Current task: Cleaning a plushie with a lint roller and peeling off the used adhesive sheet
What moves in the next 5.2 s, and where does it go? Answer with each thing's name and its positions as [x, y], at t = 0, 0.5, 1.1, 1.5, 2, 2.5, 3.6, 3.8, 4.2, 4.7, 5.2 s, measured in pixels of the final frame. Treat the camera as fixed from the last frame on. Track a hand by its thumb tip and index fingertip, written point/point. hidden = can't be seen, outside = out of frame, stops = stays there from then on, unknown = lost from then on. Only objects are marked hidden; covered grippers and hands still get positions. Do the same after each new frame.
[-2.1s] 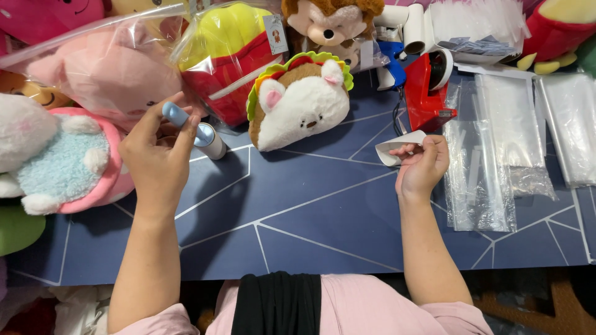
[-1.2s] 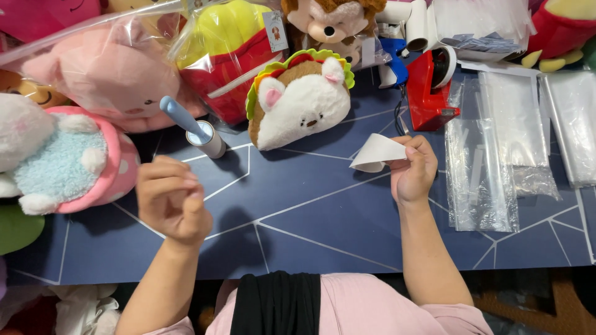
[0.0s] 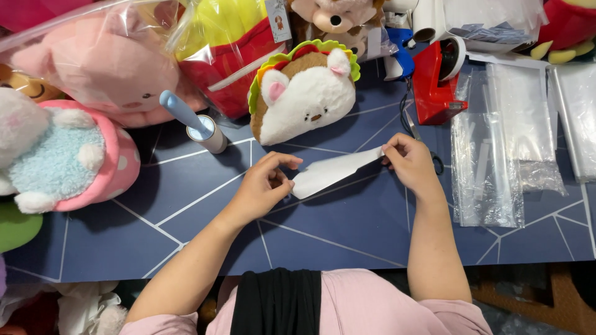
white adhesive lint sheet: [333, 172] [337, 174] [339, 171] [339, 168] [335, 169] [341, 168] [323, 158] [318, 164] [317, 168] stops
left hand: [290, 183]/[298, 163] [305, 192]/[309, 178] [308, 198]/[318, 186] [311, 202]/[319, 185] [312, 202]/[318, 184] [297, 192]/[306, 157] [306, 196]/[309, 184] [290, 186]/[299, 183] [295, 185]/[299, 173] [297, 184]/[303, 172] [303, 196]/[305, 172]
right hand: [385, 148]/[384, 155] [383, 146]/[385, 149] [374, 148]/[379, 145] [364, 155]/[377, 127] [358, 160]/[359, 138] [372, 154]/[375, 151] [322, 176]/[323, 174] [320, 179]/[320, 177] [315, 189]/[316, 187] [311, 193]/[319, 195] [314, 189]/[318, 189]

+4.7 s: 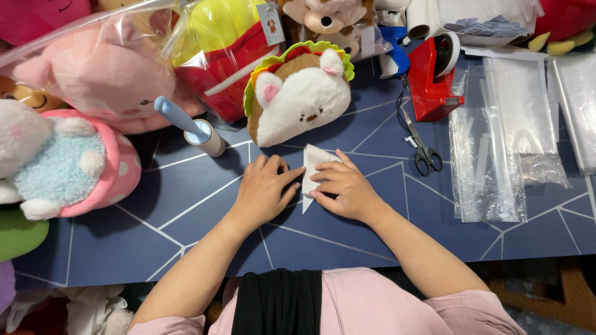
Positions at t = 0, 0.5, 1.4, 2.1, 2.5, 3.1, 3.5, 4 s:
white adhesive lint sheet: [314, 169] [314, 170] [315, 174] [314, 185] [314, 186] [316, 183] stops
left hand: [295, 184]/[301, 172] [302, 196]/[303, 173] [301, 198]/[302, 173] [304, 182]/[303, 161] [302, 181]/[302, 158] [303, 179]/[298, 156] [302, 181]/[307, 157] [309, 188]/[307, 156]
right hand: [310, 193]/[318, 195] [313, 189]/[317, 189] [315, 178]/[315, 158] [321, 178]/[312, 160] [321, 179]/[312, 163] [337, 188]/[331, 171] [336, 189]/[328, 175] [342, 166]/[343, 152]

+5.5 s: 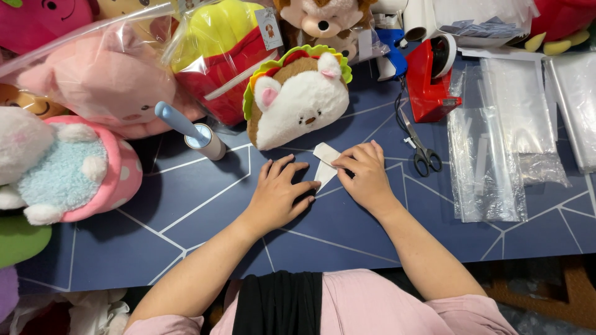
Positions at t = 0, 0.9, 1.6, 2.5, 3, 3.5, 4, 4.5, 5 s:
white adhesive lint sheet: [326, 165] [320, 176] [321, 177] [322, 174] [325, 176] [323, 166] [313, 173] [312, 179] [309, 183]
left hand: [310, 199]/[315, 188] [312, 197]/[310, 190] [311, 200]/[312, 179] [308, 197]/[312, 181] [305, 188]/[309, 177] [305, 181]/[299, 150] [302, 176]/[303, 152] [302, 179]/[302, 158] [309, 180]/[310, 174]
right hand: [340, 167]/[334, 166] [328, 176]/[324, 174] [325, 177]/[316, 176] [340, 164]/[342, 153] [337, 169]/[340, 169] [331, 165]/[336, 151] [326, 175]/[320, 174] [323, 175]/[324, 167] [321, 175]/[323, 177]

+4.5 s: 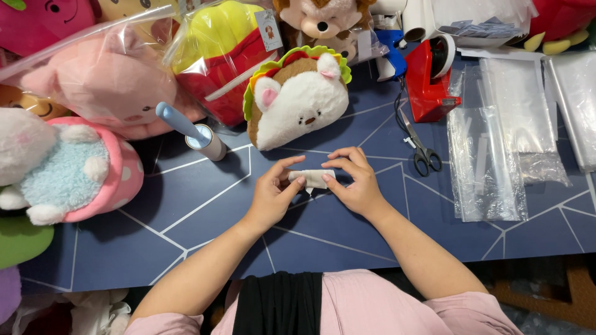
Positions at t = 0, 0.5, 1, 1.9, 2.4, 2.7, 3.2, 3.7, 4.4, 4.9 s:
left hand: [302, 180]/[303, 158] [309, 180]/[310, 174] [310, 181]/[310, 180] [308, 179]/[305, 179] [309, 184]/[309, 178] [308, 184]/[298, 158] [307, 183]/[301, 161] [302, 176]/[296, 169] [308, 180]/[306, 174] [302, 173]/[301, 170]
right hand: [323, 174]/[324, 167] [322, 175]/[323, 177] [317, 179]/[321, 181] [334, 164]/[327, 173] [327, 173]/[323, 172] [331, 173]/[329, 172] [326, 183]/[326, 186] [320, 181]/[320, 166] [321, 181]/[320, 170] [317, 178]/[318, 174]

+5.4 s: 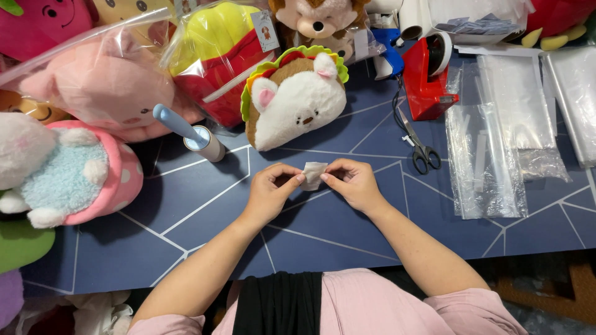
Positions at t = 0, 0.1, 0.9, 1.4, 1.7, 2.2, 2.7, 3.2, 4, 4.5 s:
white adhesive lint sheet: [313, 176] [313, 177] [313, 188] [315, 188] [312, 189] [311, 183] [314, 181] [311, 179] [313, 179] [312, 171]
left hand: [304, 176]/[302, 172] [304, 176]/[303, 173] [306, 180]/[306, 173] [301, 175]/[308, 175] [308, 185]/[304, 176] [307, 183]/[306, 170] [307, 178]/[307, 173] [302, 170]/[303, 174] [311, 176]/[310, 171] [304, 166]/[303, 159]
right hand: [320, 176]/[323, 173] [320, 175]/[322, 172] [320, 179]/[320, 180] [320, 180]/[321, 184] [320, 180]/[317, 185] [317, 177]/[317, 172] [319, 175]/[320, 174] [318, 171]/[319, 170] [319, 170]/[319, 170] [320, 170]/[320, 156]

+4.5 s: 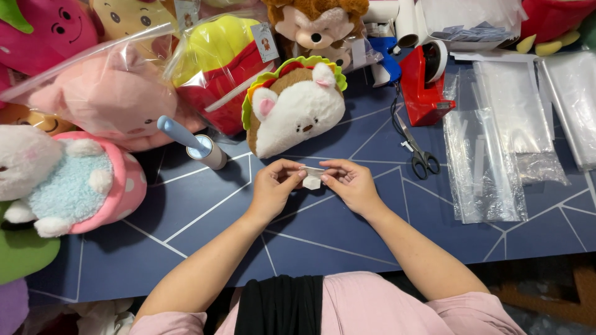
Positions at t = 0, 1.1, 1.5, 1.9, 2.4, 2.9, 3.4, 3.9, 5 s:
left hand: [305, 173]/[304, 167] [307, 179]/[307, 174] [301, 181]/[303, 178] [308, 183]/[303, 174] [314, 183]/[312, 175] [312, 187]/[313, 181] [311, 184]/[310, 177] [307, 179]/[306, 176] [313, 189]/[310, 186]
right hand: [321, 177]/[321, 163] [323, 174]/[320, 171] [321, 179]/[318, 181] [320, 186]/[321, 169] [322, 181]/[321, 173] [324, 182]/[319, 184] [321, 179]/[320, 177] [319, 181]/[319, 174] [317, 187]/[315, 185]

